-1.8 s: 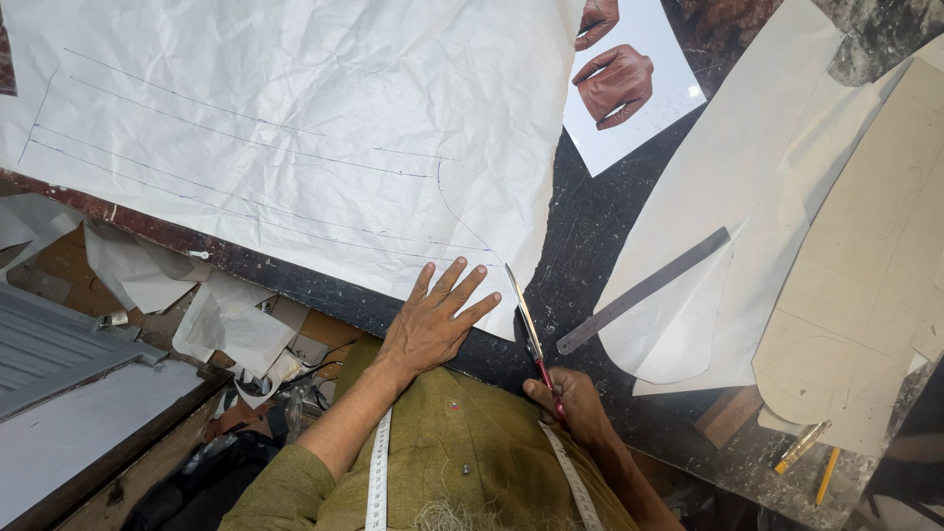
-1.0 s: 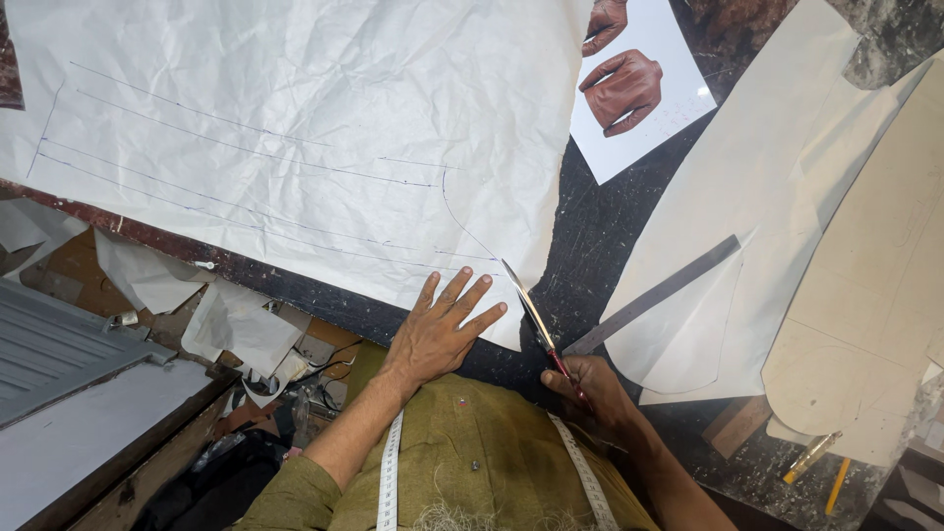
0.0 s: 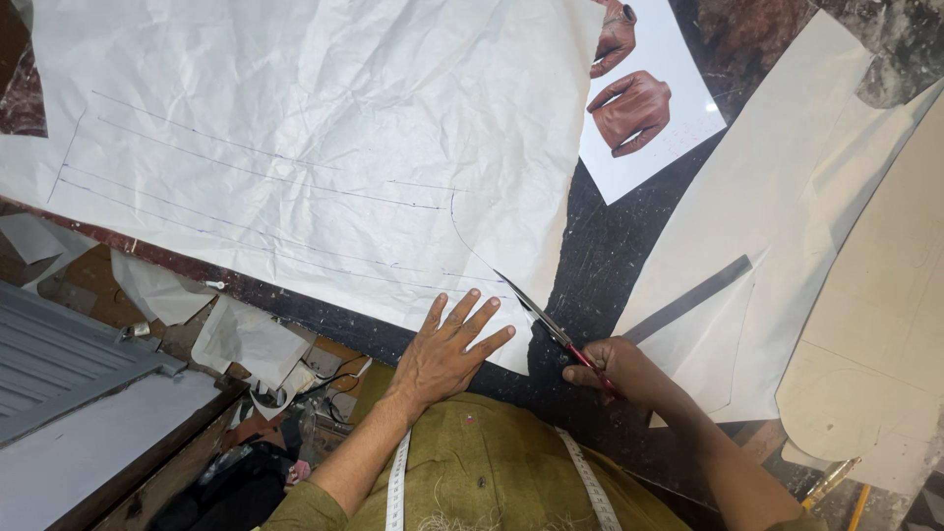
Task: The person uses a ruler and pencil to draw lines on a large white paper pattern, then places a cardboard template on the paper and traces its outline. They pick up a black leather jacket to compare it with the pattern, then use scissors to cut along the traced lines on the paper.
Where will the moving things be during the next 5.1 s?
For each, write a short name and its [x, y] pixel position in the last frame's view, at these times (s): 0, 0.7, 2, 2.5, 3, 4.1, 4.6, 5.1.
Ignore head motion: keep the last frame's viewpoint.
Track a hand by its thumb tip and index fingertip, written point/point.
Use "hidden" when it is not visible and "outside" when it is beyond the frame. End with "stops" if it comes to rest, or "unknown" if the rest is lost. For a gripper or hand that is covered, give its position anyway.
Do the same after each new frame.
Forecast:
red-handled scissors: [562, 338] [545, 321] [526, 310] [527, 317] [496, 295] [489, 294] [481, 348] [458, 292]
large crumpled white pattern paper: [325, 150] [325, 150] [325, 150] [325, 150] [312, 148] [291, 128] [284, 125] [292, 94]
left hand: [483, 350]/[516, 330] [484, 351]/[515, 333] [432, 335]/[465, 285] [432, 337]/[458, 283] [427, 334]/[451, 280] [416, 323]/[440, 273] [406, 308]/[430, 250] [394, 220]/[388, 160]
right hand: [563, 374]/[593, 383] [544, 350]/[570, 360] [529, 346]/[553, 361] [517, 341]/[519, 355] [493, 335]/[504, 358] [475, 331]/[479, 353] [453, 333]/[452, 351] [434, 320]/[438, 351]

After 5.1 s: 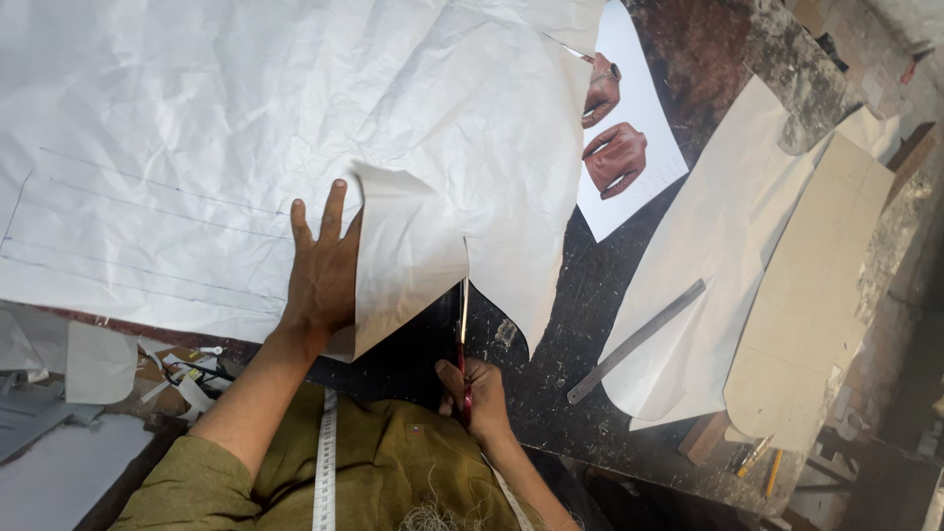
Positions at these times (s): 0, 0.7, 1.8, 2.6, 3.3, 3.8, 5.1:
red-handled scissors: [463, 332] [454, 323] [469, 353] [606, 188] [655, 312] [661, 311] [592, 351]
large crumpled white pattern paper: [302, 155] [318, 156] [305, 140] [326, 100] [409, 130] [423, 147] [399, 135]
left hand: [401, 270]/[392, 209] [401, 275]/[388, 213] [405, 287]/[394, 217] [400, 272]/[413, 226] [379, 248]/[376, 197] [372, 157]/[366, 90] [335, 63]/outside
right hand: [442, 361]/[449, 392] [427, 353]/[428, 374] [449, 379]/[455, 403] [558, 226]/[573, 239] [607, 324]/[617, 338] [615, 326]/[626, 345] [559, 374]/[563, 375]

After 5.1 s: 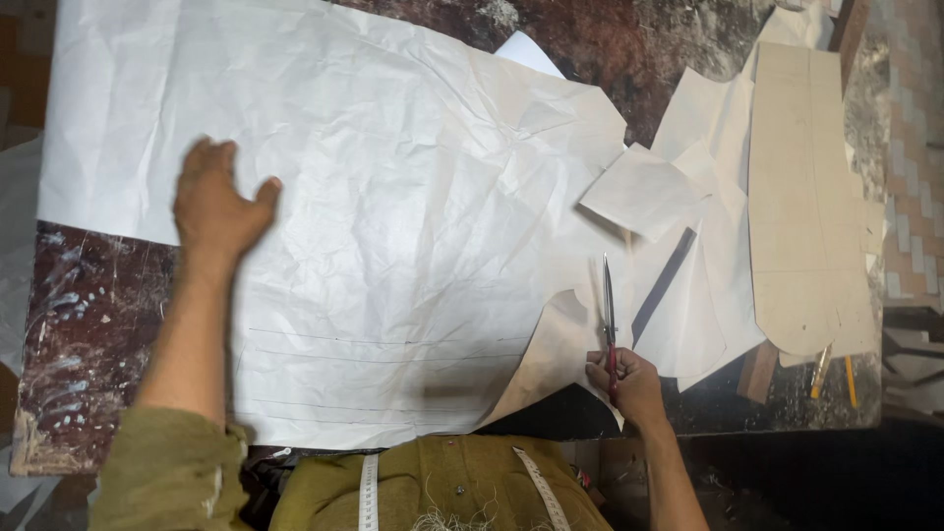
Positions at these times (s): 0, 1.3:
large crumpled white pattern paper: [361, 221] [434, 306]
left hand: [287, 190]/[240, 151] [515, 454]/[537, 403]
right hand: [587, 363]/[592, 363] [645, 347]/[664, 357]

